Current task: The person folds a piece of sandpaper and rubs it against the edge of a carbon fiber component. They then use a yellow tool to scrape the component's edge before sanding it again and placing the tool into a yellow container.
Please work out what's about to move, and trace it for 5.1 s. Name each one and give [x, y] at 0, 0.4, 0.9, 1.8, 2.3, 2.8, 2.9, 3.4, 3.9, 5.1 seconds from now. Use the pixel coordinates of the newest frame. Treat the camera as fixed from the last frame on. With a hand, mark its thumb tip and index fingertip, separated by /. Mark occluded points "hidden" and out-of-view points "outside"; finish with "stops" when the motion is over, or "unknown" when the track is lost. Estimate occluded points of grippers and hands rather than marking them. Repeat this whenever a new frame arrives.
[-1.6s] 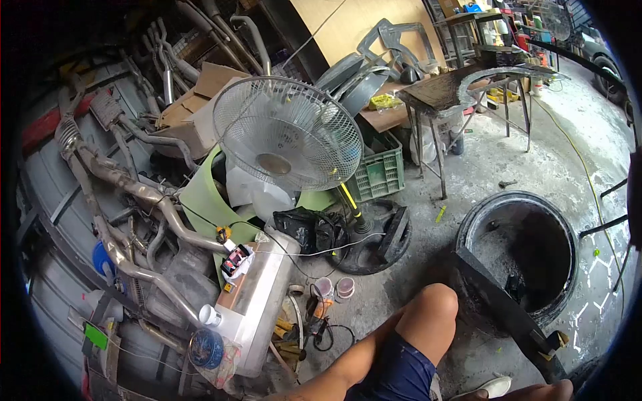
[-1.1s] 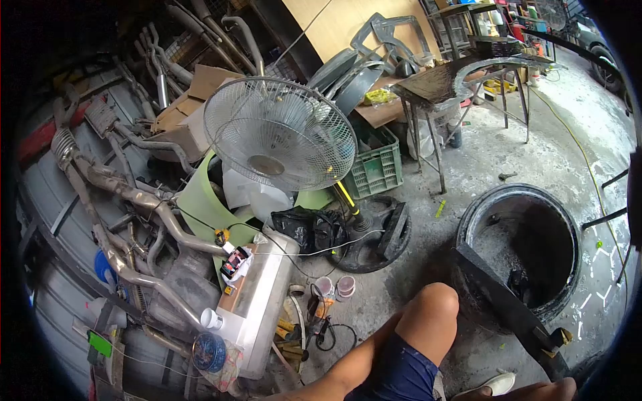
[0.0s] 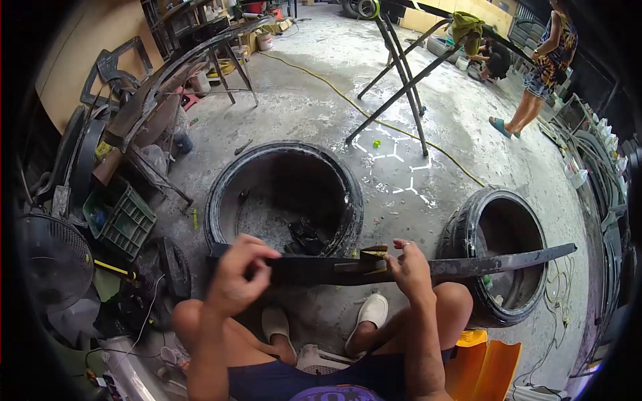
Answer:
black sandpaper with yellow backing: [373, 258] [375, 257] [375, 265] [311, 291] [285, 293] [296, 294] [296, 293] [308, 285] [300, 294] [289, 295]
left hand: [266, 267]/[275, 258] [304, 338]/[302, 330] [306, 332]/[304, 323] [300, 313]/[306, 286] [282, 300]/[287, 289] [276, 288]/[289, 288] [275, 287]/[289, 287] [262, 280]/[289, 287] [275, 288]/[295, 289] [276, 288]/[290, 292]
right hand: [387, 258]/[396, 241] [376, 271]/[387, 243] [379, 272]/[382, 258] [319, 289]/[313, 296] [292, 295]/[289, 276] [298, 291]/[293, 273] [297, 291]/[292, 272] [312, 280]/[308, 259] [303, 290]/[299, 269] [299, 286]/[300, 276]

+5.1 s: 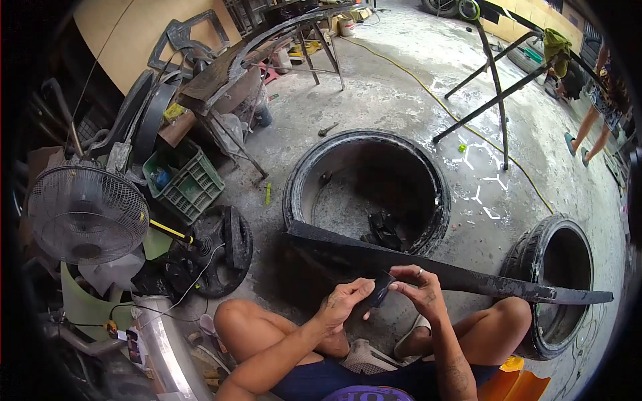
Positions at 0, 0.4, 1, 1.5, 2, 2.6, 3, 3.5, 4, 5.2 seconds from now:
black sandpaper with yellow backing: [378, 291] [394, 277] [387, 282] [390, 283] [385, 288] [377, 283] [380, 287] [381, 289] [385, 289] [381, 295]
left hand: [369, 283]/[380, 289] [364, 275]/[374, 277] [373, 288]/[374, 270] [367, 282]/[365, 264] [373, 292]/[374, 276] [358, 273]/[362, 258] [358, 276]/[370, 264] [364, 277]/[375, 271] [366, 280]/[376, 277] [365, 280]/[375, 280]
right hand: [391, 284]/[392, 273] [405, 271]/[407, 272] [412, 263]/[409, 253] [397, 289]/[410, 271] [396, 282]/[394, 271] [395, 284]/[392, 276] [395, 287]/[393, 280] [389, 287]/[388, 264] [390, 285]/[390, 266] [387, 290]/[383, 270]

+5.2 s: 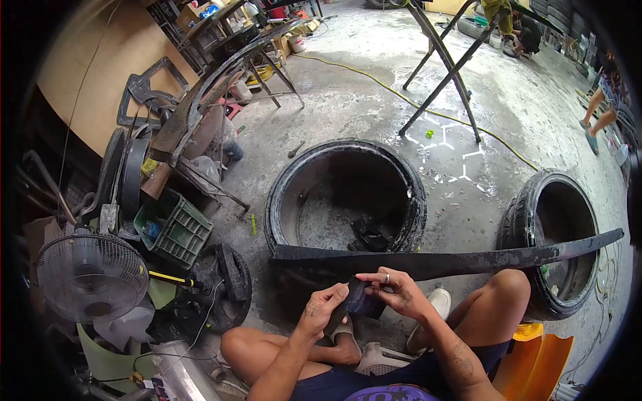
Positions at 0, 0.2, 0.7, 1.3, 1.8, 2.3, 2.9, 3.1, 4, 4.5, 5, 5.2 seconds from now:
long black carbon fiber strip: [446, 265] [446, 265] [446, 265] [446, 265] [446, 265] [446, 265] [443, 263] [437, 261] [416, 258] [425, 267] [418, 266] [413, 267]
black sandpaper with yellow backing: [362, 299] [355, 296] [357, 285] [331, 282] [345, 278] [345, 274] [256, 270] [253, 270] [237, 281] [248, 293] [285, 279] [266, 286]
left hand: [344, 288]/[356, 286] [345, 289]/[355, 292] [354, 295]/[355, 284] [340, 289]/[337, 272] [360, 285]/[349, 274] [354, 281]/[347, 278] [266, 273]/[263, 271] [265, 274]/[257, 271] [241, 284]/[241, 285] [253, 294]/[251, 293] [289, 278]/[279, 275] [269, 284]/[262, 283]
right hand: [367, 293]/[357, 275] [365, 287]/[364, 270] [366, 290]/[359, 282] [450, 324]/[461, 271] [488, 359]/[483, 362] [533, 358]/[530, 354] [385, 293]/[363, 281] [378, 287]/[349, 279] [337, 284]/[312, 261] [342, 285]/[341, 256] [337, 281]/[337, 256] [337, 281]/[335, 258]

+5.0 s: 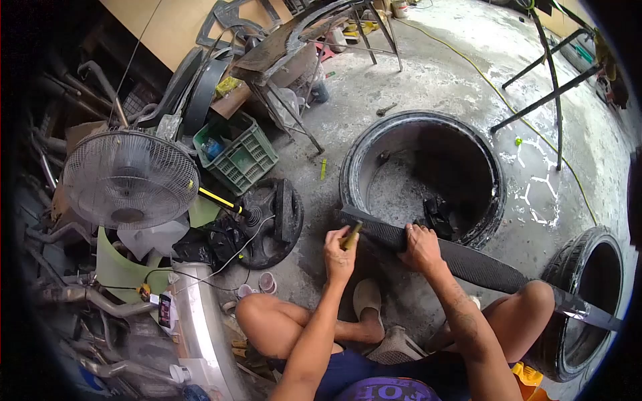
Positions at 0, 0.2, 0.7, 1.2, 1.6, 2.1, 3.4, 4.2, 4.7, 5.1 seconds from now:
long black carbon fiber strip: [476, 267] [473, 267] [474, 267] [471, 268] [469, 273] [470, 268] [469, 279] [470, 285] [463, 284] [459, 290]
black sandpaper with yellow backing: [351, 235] [327, 235] [353, 252] [349, 237] [361, 240] [361, 230] [388, 243] [373, 244] [380, 250] [387, 241]
left hand: [356, 235]/[346, 228] [332, 235]/[324, 231] [349, 259]/[349, 222] [354, 237]/[347, 229] [364, 239]/[360, 233] [367, 229]/[359, 225] [391, 243]/[387, 237] [380, 244]/[371, 241] [386, 247]/[381, 241] [391, 243]/[387, 238]
right hand: [400, 253]/[408, 228] [400, 253]/[407, 229] [400, 252]/[408, 228] [400, 253]/[406, 228] [399, 253]/[405, 227] [402, 255]/[407, 226] [419, 268]/[423, 238] [405, 259]/[414, 234] [408, 255]/[413, 238] [408, 254]/[412, 241]

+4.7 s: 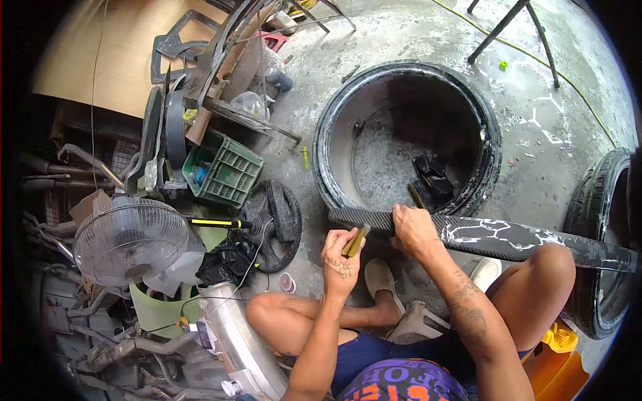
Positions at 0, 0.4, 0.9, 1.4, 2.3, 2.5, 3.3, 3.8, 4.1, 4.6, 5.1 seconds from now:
black sandpaper with yellow backing: [355, 242] [362, 228] [363, 231] [364, 234] [352, 236] [363, 226] [366, 230] [365, 223] [362, 226] [365, 237] [366, 242]
left hand: [361, 237]/[354, 231] [367, 230]/[361, 225] [370, 229]/[361, 226] [365, 236]/[361, 228] [353, 239]/[351, 226] [364, 232]/[360, 223] [368, 229]/[365, 222] [365, 229]/[360, 223] [361, 230]/[359, 219] [365, 238]/[363, 230] [367, 240]/[364, 231]

